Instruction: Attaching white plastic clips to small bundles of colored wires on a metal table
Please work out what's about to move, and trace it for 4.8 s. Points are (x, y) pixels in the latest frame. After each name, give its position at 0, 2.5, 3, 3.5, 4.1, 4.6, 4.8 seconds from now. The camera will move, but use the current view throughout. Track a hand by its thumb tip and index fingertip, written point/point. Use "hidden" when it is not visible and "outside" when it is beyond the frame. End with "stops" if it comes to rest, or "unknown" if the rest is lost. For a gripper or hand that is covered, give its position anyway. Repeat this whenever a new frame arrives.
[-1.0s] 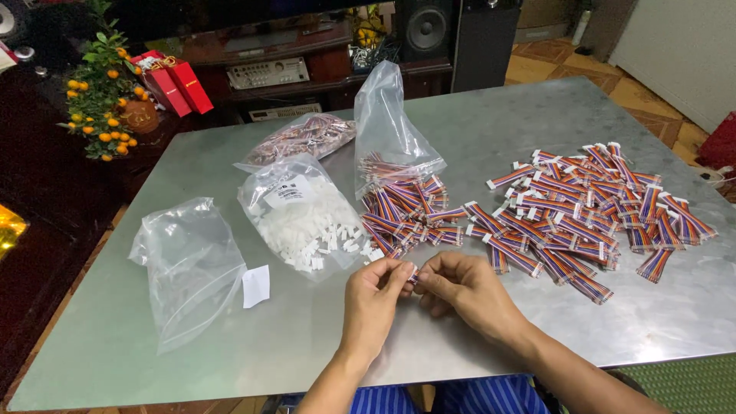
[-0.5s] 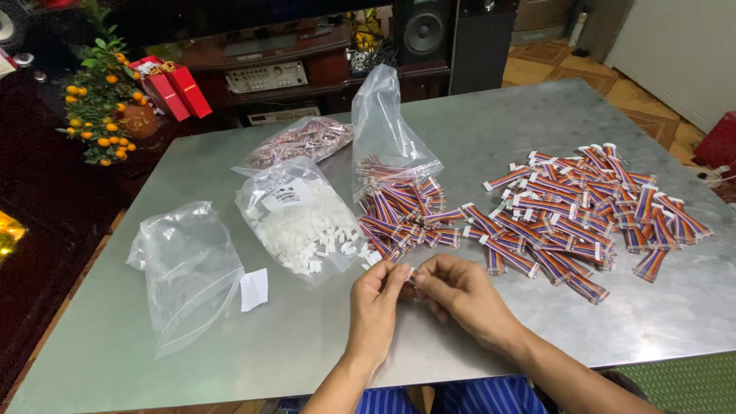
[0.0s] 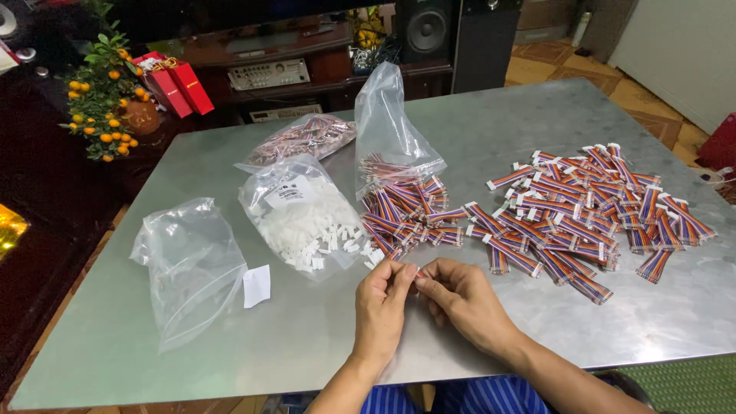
colored wire bundle: hidden (397, 274) (403, 268) (406, 264) (413, 257) (420, 259) (428, 272)
left hand: (412, 266)/(411, 285) (385, 290)/(381, 258) (380, 305)/(393, 284) (403, 283)/(397, 263) (410, 282)/(396, 250) (418, 288)/(401, 241) (426, 292)/(407, 246)

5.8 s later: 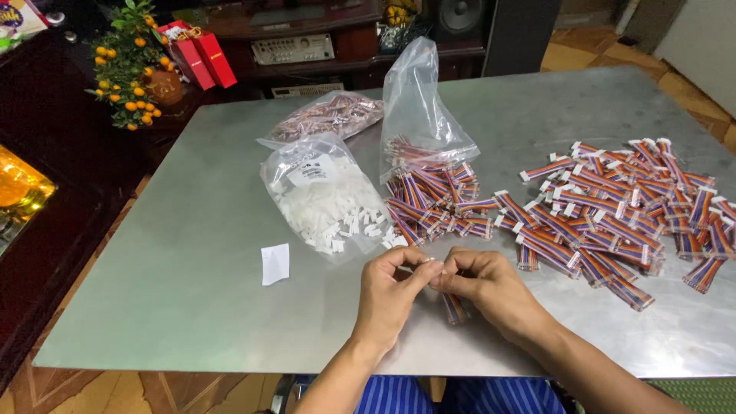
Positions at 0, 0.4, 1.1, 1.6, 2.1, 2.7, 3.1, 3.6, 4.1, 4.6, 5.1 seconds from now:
colored wire bundle: (450, 297) (438, 273) (461, 259) (460, 257) (459, 258) (450, 252) (451, 252) (444, 259) (447, 261) (447, 261) (450, 266)
white plastic clip: hidden hidden hidden (388, 253) (400, 247) (423, 252) (425, 249) (430, 253) (432, 255) (432, 256) (439, 261)
left hand: (439, 263)/(432, 271) (426, 256)/(424, 262) (398, 261)/(397, 251) (393, 259)/(390, 252) (407, 248)/(406, 245) (428, 257)/(424, 240) (421, 249)/(424, 245) (423, 250)/(431, 240) (426, 253)/(433, 242) (425, 253)/(434, 243) (432, 258)/(437, 247)
right hand: (431, 279)/(450, 288) (430, 268)/(428, 276) (450, 255)/(449, 260) (449, 253)/(450, 260) (448, 254)/(449, 260) (447, 254)/(448, 261) (453, 252)/(455, 265) (446, 259)/(446, 272) (447, 261)/(448, 273) (448, 262)/(444, 268) (450, 267)/(453, 280)

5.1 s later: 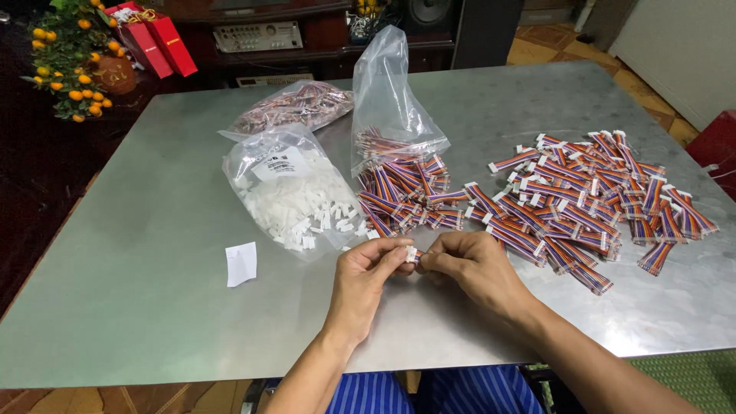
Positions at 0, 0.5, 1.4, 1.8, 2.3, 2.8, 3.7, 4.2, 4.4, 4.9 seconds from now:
colored wire bundle: (423, 259) (423, 260) (423, 258) (421, 257) (420, 261) (418, 256) (418, 259) (419, 260) (418, 261) (433, 277)
left hand: (406, 251)/(410, 240) (405, 262)/(411, 245) (408, 258)/(412, 243) (407, 256)/(410, 242) (409, 258)/(412, 247) (404, 245)/(413, 252) (404, 247)/(399, 273) (408, 248)/(403, 272) (405, 247)/(400, 272) (406, 248)/(407, 266)

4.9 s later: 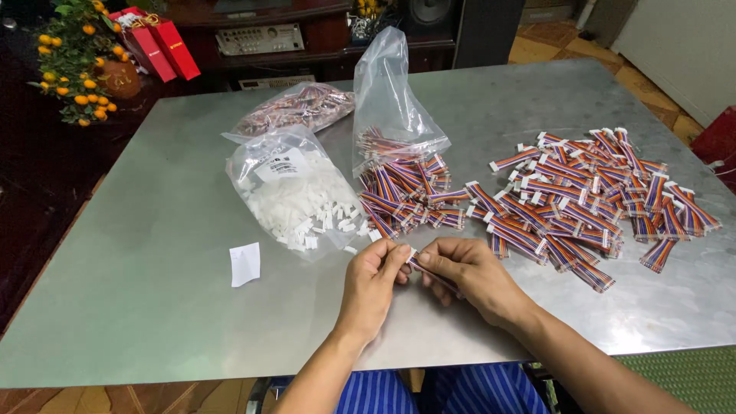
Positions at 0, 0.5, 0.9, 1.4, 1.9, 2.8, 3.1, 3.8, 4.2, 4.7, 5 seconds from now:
colored wire bundle: (449, 195) (449, 195) (449, 195) (449, 195) (449, 195) (437, 239) (436, 238) (443, 244) (445, 258) (432, 291) (436, 293)
left hand: (407, 248)/(408, 266) (403, 256)/(416, 242) (405, 258)/(417, 244) (416, 255)/(418, 262) (406, 249)/(408, 233) (430, 266)/(433, 274) (431, 273)/(433, 279) (435, 277)/(437, 285) (441, 283)/(440, 293) (428, 260)/(421, 271) (429, 263)/(424, 265)
right hand: (419, 256)/(426, 278) (424, 257)/(427, 262) (423, 257)/(428, 261) (422, 257)/(426, 267) (478, 217)/(481, 217) (434, 251)/(441, 258) (431, 263)/(431, 268) (432, 264)/(440, 270) (438, 251)/(446, 258) (418, 272)/(430, 291) (419, 272)/(432, 291)

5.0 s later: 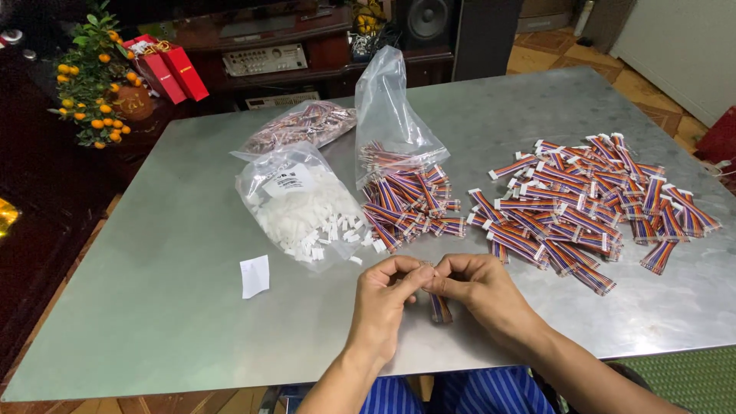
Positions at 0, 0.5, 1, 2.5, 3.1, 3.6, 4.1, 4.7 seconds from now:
colored wire bundle: (438, 299) (442, 301) (425, 270) (436, 257) (428, 264) (430, 267) (433, 270) (435, 273)
white plastic clip: hidden hidden hidden (407, 251) (417, 256) (421, 263) (424, 267) (425, 268)
left hand: (431, 271)/(426, 273) (435, 271)/(431, 275) (421, 263)/(420, 264) (412, 258)/(415, 251) (410, 258)/(418, 245) (415, 260)/(422, 249) (420, 264)/(426, 255) (422, 272)/(429, 257)
right hand: (421, 280)/(435, 297) (426, 282)/(441, 299) (425, 270)/(426, 277) (437, 259)/(437, 269) (432, 265)/(431, 277) (435, 265)/(433, 277) (435, 271)/(443, 283) (435, 274)/(443, 285)

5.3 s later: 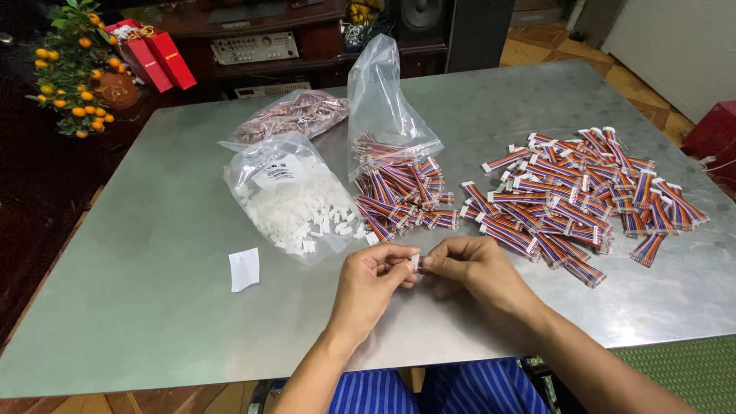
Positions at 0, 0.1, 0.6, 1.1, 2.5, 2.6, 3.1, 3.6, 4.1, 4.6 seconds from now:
colored wire bundle: (424, 266) (421, 265) (426, 263) (420, 262) (437, 281) (437, 278) (436, 283) hidden hidden hidden
pile of wire bundles with white clips: (581, 199) (581, 199) (581, 199) (581, 199) (581, 199) (581, 199) (581, 199) (581, 199) (606, 192) (599, 193)
left hand: (413, 263)/(421, 251) (409, 264)/(420, 253) (412, 260)/(419, 248) (411, 253)/(417, 266) (401, 246)/(409, 270) (399, 251)/(413, 263) (397, 251)/(415, 263) (409, 253)/(412, 245) (406, 249)/(410, 248) (410, 254)/(414, 252)
right hand: (423, 262)/(429, 273) (420, 264)/(422, 277) (421, 266)/(427, 272) (419, 259)/(421, 270) (417, 260)/(424, 280) (420, 258)/(424, 275) (419, 261)/(423, 280) (474, 232)/(466, 225) (473, 204)/(476, 200) (437, 199)/(440, 197)

